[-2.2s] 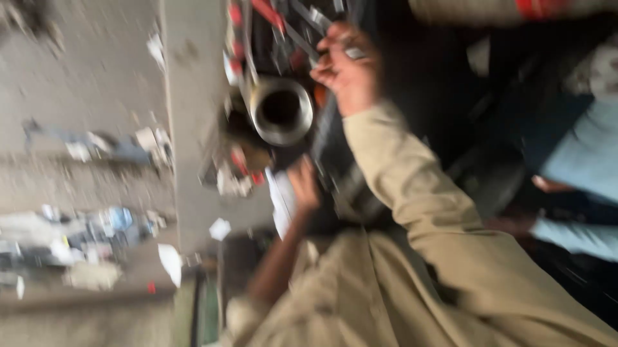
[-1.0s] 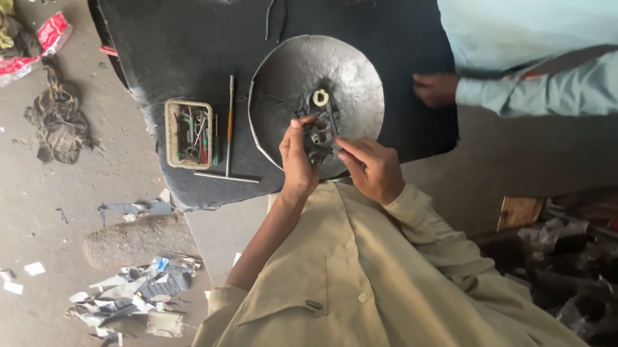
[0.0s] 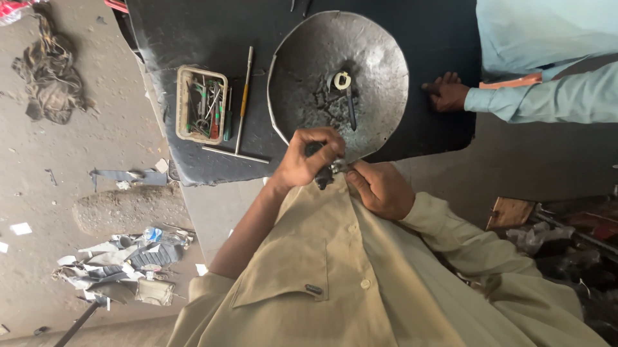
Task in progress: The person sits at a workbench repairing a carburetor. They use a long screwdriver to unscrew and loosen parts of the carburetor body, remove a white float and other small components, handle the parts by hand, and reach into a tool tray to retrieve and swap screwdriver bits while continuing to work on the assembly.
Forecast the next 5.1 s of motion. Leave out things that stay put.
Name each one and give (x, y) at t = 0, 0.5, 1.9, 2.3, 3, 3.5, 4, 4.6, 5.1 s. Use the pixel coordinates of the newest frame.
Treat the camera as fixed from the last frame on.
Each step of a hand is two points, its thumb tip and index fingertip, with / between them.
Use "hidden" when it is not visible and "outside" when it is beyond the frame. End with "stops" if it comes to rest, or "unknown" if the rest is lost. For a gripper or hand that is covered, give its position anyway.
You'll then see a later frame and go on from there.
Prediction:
grey metal carburetor body: (323, 164) (325, 167) (356, 140) (346, 137) (316, 117) (312, 114) (312, 113) (326, 134) (348, 146)
small open-end wrench: (343, 168) (343, 160) (414, 122) (412, 124) (409, 128) (409, 128) (409, 128) (409, 128) hidden
left hand: (337, 148)/(337, 154) (344, 133)/(334, 151) (328, 124)/(350, 123) (326, 129)/(331, 117) (300, 104)/(308, 94) (293, 103)/(302, 93) (295, 106)/(302, 93) (338, 158)/(329, 113) (363, 167)/(346, 129)
right hand: (348, 176)/(350, 177) (354, 165)/(367, 166) (411, 127)/(408, 128) (385, 125)/(381, 124) (328, 115)/(330, 107) (326, 111)/(325, 117) (324, 114)/(328, 106) (340, 130)/(342, 128) (364, 131)/(366, 130)

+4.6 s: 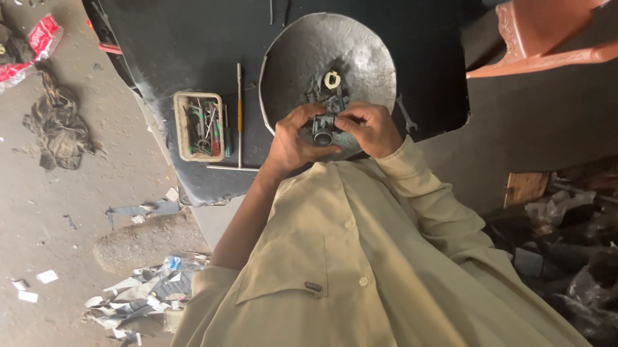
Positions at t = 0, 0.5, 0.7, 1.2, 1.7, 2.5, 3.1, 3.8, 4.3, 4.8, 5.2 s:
grey metal carburetor body: (323, 129) (346, 138) (357, 133) (358, 130) (356, 127) (356, 120) (356, 121) (350, 121) (342, 133) (357, 136) (365, 142)
small metal threaded fitting: hidden hidden hidden (367, 114) (365, 110) (366, 104) (370, 105) (380, 96) (379, 96) (361, 116) (363, 120)
left hand: (338, 151)/(323, 109) (364, 155)/(342, 122) (375, 148)/(349, 116) (380, 143)/(348, 115) (380, 140)/(347, 112) (381, 136)/(346, 105) (382, 136)/(345, 106) (370, 132)/(345, 106) (356, 142)/(339, 118) (351, 118)/(360, 113) (355, 125)/(364, 117)
right hand: (336, 123)/(338, 121) (359, 120)/(361, 119) (365, 119)/(367, 117) (370, 120)/(364, 110) (365, 115)/(362, 106) (366, 110)/(363, 99) (371, 113)/(368, 101) (384, 105)/(378, 93) (379, 108)/(376, 95) (365, 122)/(365, 109) (365, 125)/(364, 113)

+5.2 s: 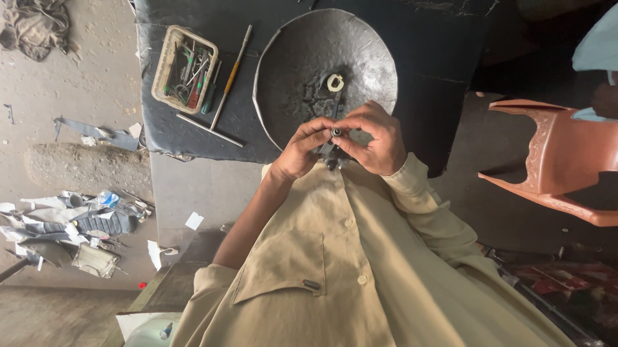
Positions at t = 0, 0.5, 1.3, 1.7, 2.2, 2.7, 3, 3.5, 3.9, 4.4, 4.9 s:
grey metal carburetor body: (331, 154) (335, 153) (340, 146) (342, 138) (358, 180) (352, 147) (353, 148) (322, 146) (264, 153) (266, 149) (307, 138)
small metal threaded fitting: (336, 132) (335, 133) (344, 131) (347, 119) (362, 170) (362, 129) (360, 126) (336, 98) (310, 94) hidden hidden
small coil spring: hidden hidden (364, 119) (370, 112) (433, 110) (377, 127) (367, 123) hidden hidden hidden hidden
left hand: (328, 133)/(339, 130) (332, 133)/(341, 130) (341, 128)/(350, 124) (340, 119)/(349, 115) (349, 155)/(364, 162) (354, 133)/(361, 125) (353, 131)/(362, 125) (316, 125)/(324, 116) (246, 133)/(255, 130) (250, 123)/(270, 123) (296, 100)/(320, 115)
right hand: (335, 137)/(337, 125) (341, 133)/(340, 125) (367, 121)/(364, 114) (379, 112)/(375, 104) (444, 111)/(438, 102) (383, 123)/(388, 117) (365, 126)/(373, 111) (336, 103)/(338, 91) (307, 92)/(312, 88) (328, 104)/(336, 98) (365, 140)/(368, 134)

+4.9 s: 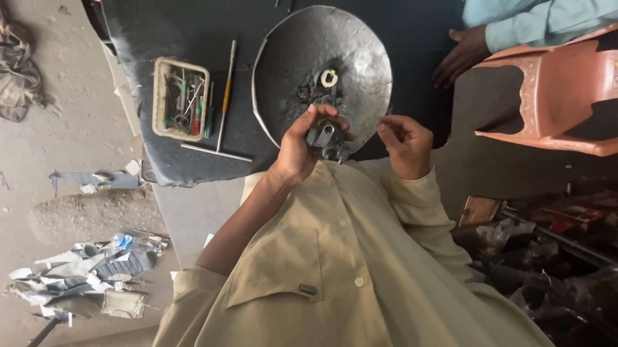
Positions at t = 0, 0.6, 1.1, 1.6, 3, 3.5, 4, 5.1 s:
grey metal carburetor body: (328, 139) (310, 132) (297, 138) (277, 155) (340, 102) (328, 83) (291, 69) (303, 109)
left hand: (309, 105)/(336, 114) (283, 96)/(312, 114) (265, 105)/(296, 120) (236, 135)/(270, 139) (320, 71)/(332, 76) (312, 47)/(324, 56) (277, 43)/(289, 47) (290, 110)/(298, 93)
right hand: (381, 127)/(382, 120) (388, 143)/(404, 136) (399, 120)/(412, 112) (312, 103)/(315, 94) (392, 106)/(378, 103) outside outside (462, 240)/(445, 221)

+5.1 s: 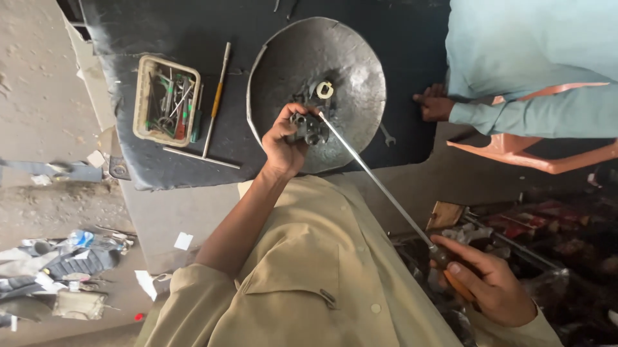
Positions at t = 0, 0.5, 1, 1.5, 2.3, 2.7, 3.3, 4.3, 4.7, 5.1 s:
grey metal carburetor body: (307, 128) (302, 120) (299, 115) (299, 114) (296, 111) (291, 107) (291, 110) (300, 113) stops
long orange-handled screwdriver: (406, 217) (416, 208) (425, 196) (424, 193) (423, 192) (424, 178) (444, 186) (463, 165) (467, 155) (471, 154)
left hand: (293, 128)/(302, 111) (308, 129)/(300, 106) (309, 121)/(296, 101) (310, 119)/(298, 100) (308, 117)/(299, 99) (302, 114)/(293, 98) (301, 117)/(291, 98) (308, 119)/(299, 101) (308, 121)/(300, 104) (311, 121)/(303, 106)
right hand: (453, 264)/(436, 243) (471, 255)/(451, 233) (482, 238)/(463, 219) (483, 239)/(460, 219) (476, 233)/(456, 216) (500, 228)/(502, 201) (529, 264)/(554, 224) (566, 238)/(593, 184) (564, 237)/(583, 189) (568, 235)/(576, 202)

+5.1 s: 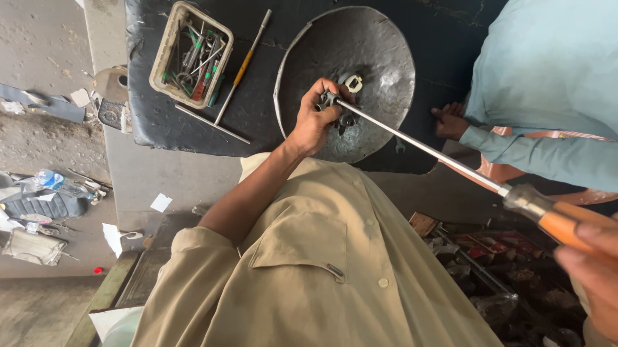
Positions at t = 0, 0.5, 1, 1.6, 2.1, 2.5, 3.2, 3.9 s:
grey metal carburetor body: (331, 104) (328, 104) (328, 104) (325, 104) (327, 106) (328, 106) (336, 113) (382, 161)
long orange-handled screwdriver: (483, 180) (483, 174) (482, 174) (477, 173) (478, 177) (473, 183) (514, 201) (462, 121)
left hand: (339, 114)/(336, 97) (333, 114)/(332, 94) (335, 113)/(332, 97) (331, 115)/(329, 95) (333, 113)/(331, 96) (334, 115)/(331, 98) (339, 118)/(338, 99) (371, 163)/(389, 133)
right hand: (555, 272)/(572, 244) (543, 265)/(567, 231) (548, 246)/(559, 225) (555, 244)/(562, 222) (551, 264)/(572, 224) (542, 268)/(568, 220) (513, 245)/(527, 210) (393, 184)/(410, 168)

